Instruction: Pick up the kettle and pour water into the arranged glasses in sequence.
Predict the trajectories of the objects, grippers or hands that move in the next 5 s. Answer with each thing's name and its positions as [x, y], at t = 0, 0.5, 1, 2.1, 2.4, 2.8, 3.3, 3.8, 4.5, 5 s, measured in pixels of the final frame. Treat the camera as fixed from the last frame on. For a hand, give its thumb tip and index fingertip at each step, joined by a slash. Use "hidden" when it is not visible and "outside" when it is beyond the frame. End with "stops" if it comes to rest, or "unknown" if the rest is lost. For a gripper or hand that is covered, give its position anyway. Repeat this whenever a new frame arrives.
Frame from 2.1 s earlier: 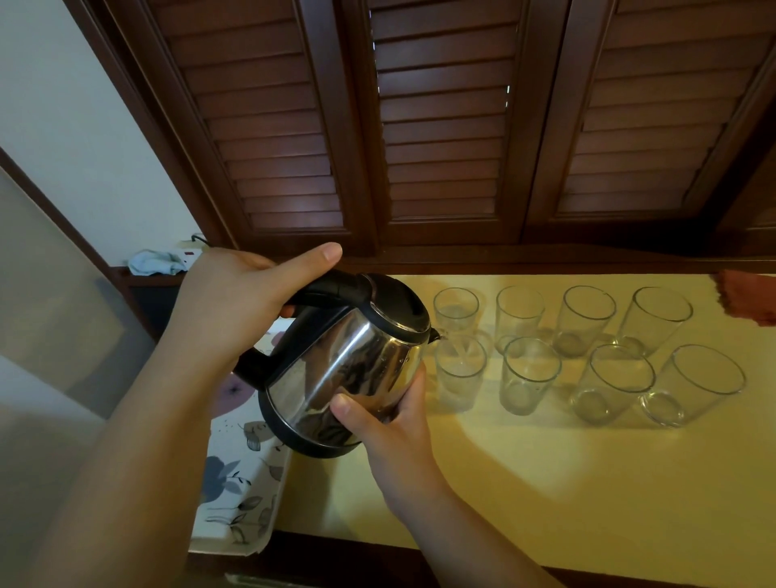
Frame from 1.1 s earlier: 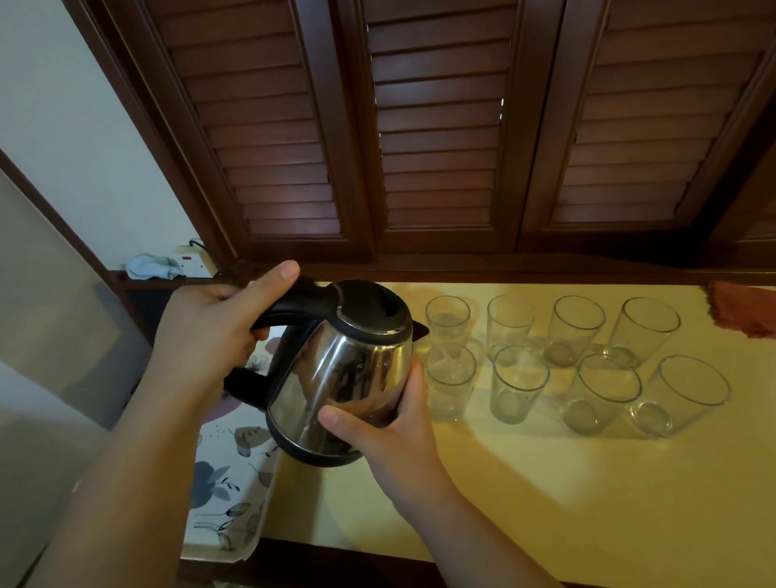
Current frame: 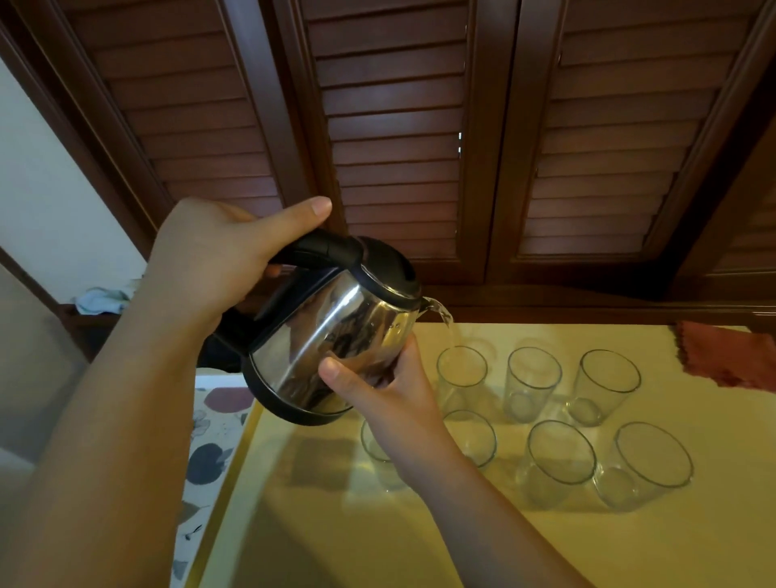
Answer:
stainless steel electric kettle: [336, 331] [339, 335] [337, 335] [335, 338] [338, 338] [335, 338] [341, 338] [312, 380] [299, 440] [305, 443]
left hand: [322, 193]/[279, 260] [329, 200]/[291, 266] [326, 198]/[291, 264] [328, 196]/[287, 266] [334, 199]/[292, 265] [329, 198]/[286, 266] [297, 207]/[271, 277] [266, 203]/[226, 295] [297, 261]/[242, 342] [301, 266]/[246, 349]
right hand: [317, 376]/[362, 319] [324, 381]/[364, 327] [320, 383]/[363, 324] [315, 384]/[359, 328] [320, 384]/[362, 329] [318, 386]/[362, 327] [322, 390]/[371, 317] [279, 443]/[351, 350] [272, 507]/[340, 406] [277, 510]/[343, 410]

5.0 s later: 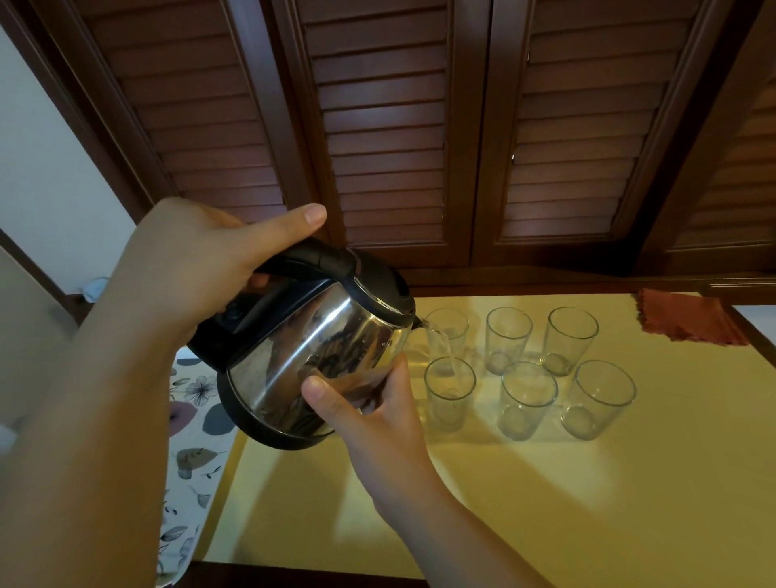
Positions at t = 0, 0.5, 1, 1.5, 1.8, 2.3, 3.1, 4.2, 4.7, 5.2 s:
stainless steel electric kettle: [320, 347] [320, 352] [318, 354] [313, 356] [311, 359] [314, 361] [408, 295] [442, 279] stops
left hand: [319, 198]/[274, 274] [321, 198]/[278, 274] [322, 202]/[265, 277] [316, 199]/[259, 277] [320, 203]/[258, 279] [312, 203]/[260, 278] [405, 145]/[361, 227] [469, 148]/[414, 219] [467, 146]/[416, 214] [471, 146]/[420, 213]
right hand: [300, 396]/[347, 339] [300, 400]/[344, 341] [297, 402]/[343, 343] [294, 407]/[341, 342] [297, 411]/[341, 345] [293, 414]/[343, 344] [395, 341]/[422, 287] [437, 318]/[440, 288] stops

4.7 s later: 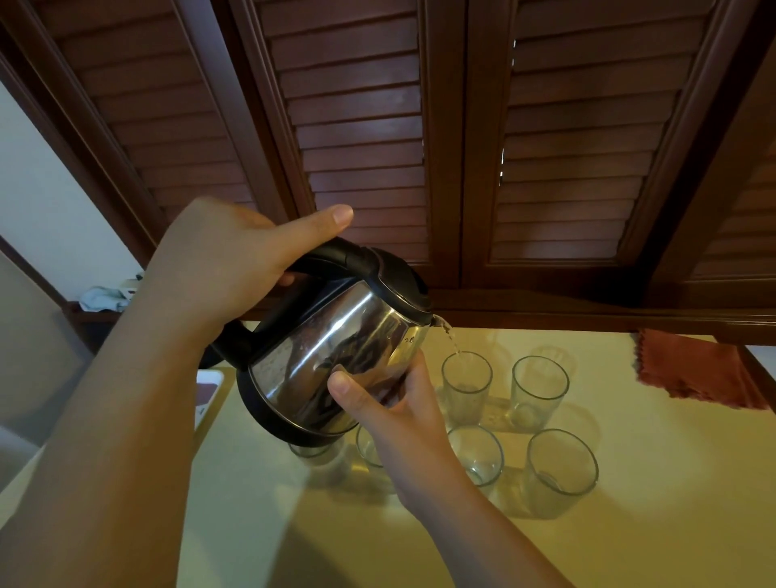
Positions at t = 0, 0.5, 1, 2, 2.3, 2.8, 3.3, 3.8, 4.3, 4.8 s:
stainless steel electric kettle: [336, 346] [343, 342] [343, 340] [329, 346] [331, 348] [335, 347] [350, 334] [287, 385] [262, 480] [279, 477]
left hand: [352, 197]/[307, 271] [360, 196]/[315, 268] [360, 197]/[312, 269] [344, 202]/[298, 275] [346, 204]/[298, 278] [344, 206]/[302, 276] [322, 205]/[292, 274] [231, 206]/[211, 305] [307, 310]/[241, 379] [329, 303]/[266, 378]
right hand: [321, 394]/[361, 339] [330, 391]/[369, 335] [333, 390]/[370, 334] [321, 398]/[357, 344] [322, 401]/[356, 348] [326, 397]/[362, 339] [335, 388]/[378, 324] [259, 461]/[341, 354] [223, 563]/[328, 433] [244, 557]/[337, 434]

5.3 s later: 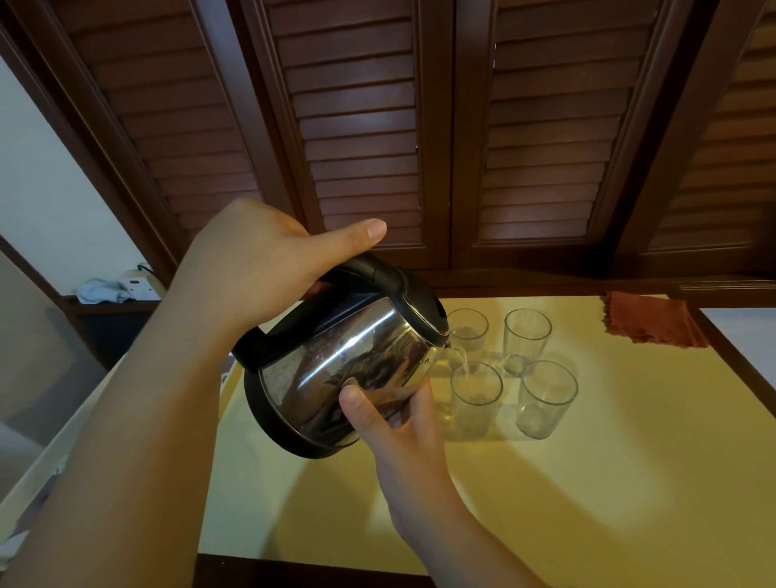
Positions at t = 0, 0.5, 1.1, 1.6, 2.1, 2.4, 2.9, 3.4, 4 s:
stainless steel electric kettle: [344, 359] [350, 353] [352, 346] [352, 343] [354, 345] [355, 348] [357, 351] [392, 298] [443, 271]
left hand: [388, 214]/[329, 288] [396, 207]/[332, 282] [402, 201]/[335, 277] [410, 197]/[340, 272] [417, 197]/[346, 272] [418, 197]/[344, 275] [388, 204]/[327, 283] [319, 169]/[299, 247] [497, 141]/[432, 209]
right hand: [332, 407]/[367, 358] [339, 404]/[366, 358] [341, 391]/[371, 351] [342, 395]/[370, 347] [343, 396]/[379, 341] [342, 399]/[379, 342] [345, 400]/[380, 345] [378, 367]/[419, 275] [437, 316]/[446, 288]

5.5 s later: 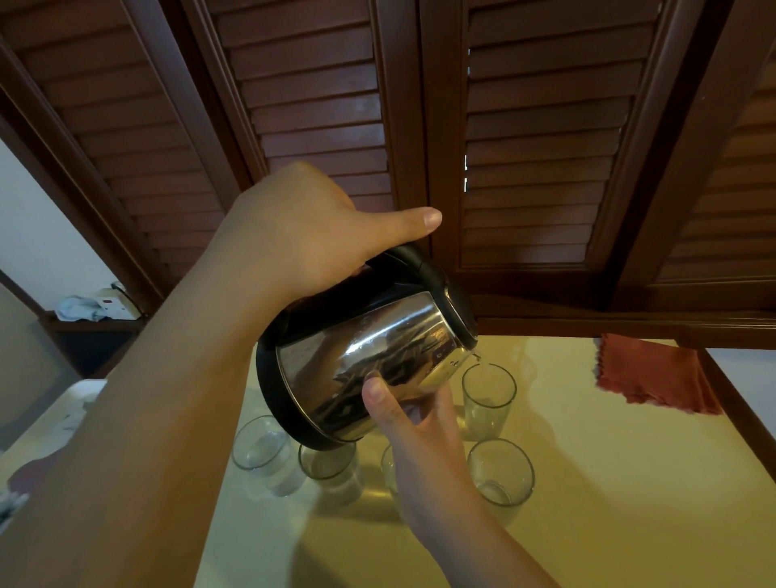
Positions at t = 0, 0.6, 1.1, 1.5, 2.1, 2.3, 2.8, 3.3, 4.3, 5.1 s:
stainless steel electric kettle: [365, 350] [361, 355] [355, 358] [353, 359] [358, 359] [361, 357] [338, 386] [318, 493] [340, 469] [357, 458]
left hand: [451, 205]/[364, 273] [454, 209]/[357, 273] [448, 215]/[345, 272] [447, 210]/[352, 278] [433, 217]/[352, 277] [422, 208]/[342, 287] [341, 215]/[289, 311] [446, 324]/[318, 375] [463, 306]/[331, 344] [483, 293]/[350, 330]
right hand: [347, 407]/[380, 357] [343, 422]/[373, 360] [346, 421]/[377, 356] [344, 420]/[374, 357] [344, 424]/[378, 361] [352, 420]/[385, 360] [323, 455]/[379, 372] [289, 585]/[363, 454] [317, 563]/[382, 432] [326, 534]/[380, 426]

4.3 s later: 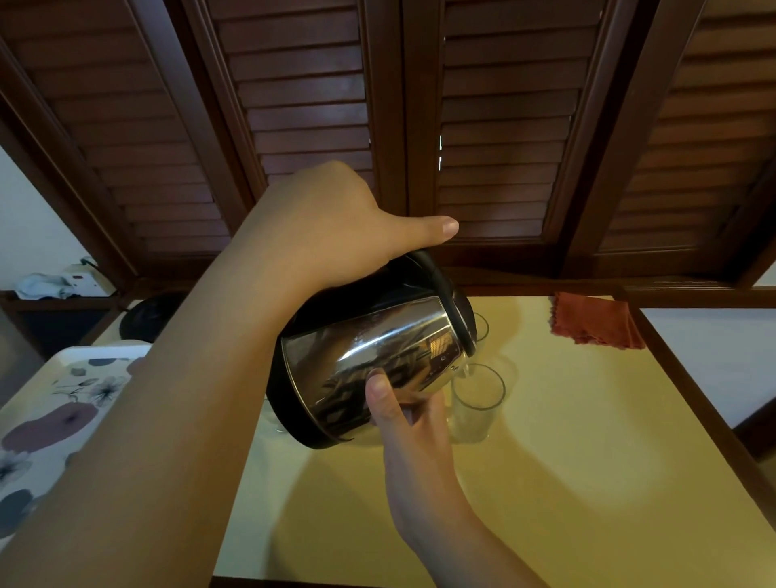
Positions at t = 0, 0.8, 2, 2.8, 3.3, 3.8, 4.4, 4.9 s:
stainless steel electric kettle: [369, 353] [380, 346] [386, 344] [389, 346] [388, 329] [336, 227] [77, 198] [43, 220]
left hand: [462, 221]/[360, 257] [476, 212]/[374, 248] [492, 209]/[389, 247] [498, 210]/[394, 250] [396, 171]/[331, 258] [163, 44]/[231, 151] outside outside
right hand: [364, 399]/[388, 347] [368, 384]/[386, 343] [367, 386]/[384, 342] [373, 384]/[387, 343] [368, 386]/[405, 312] [305, 306]/[385, 177] [81, 139]/[118, 161] [85, 185]/[83, 187]

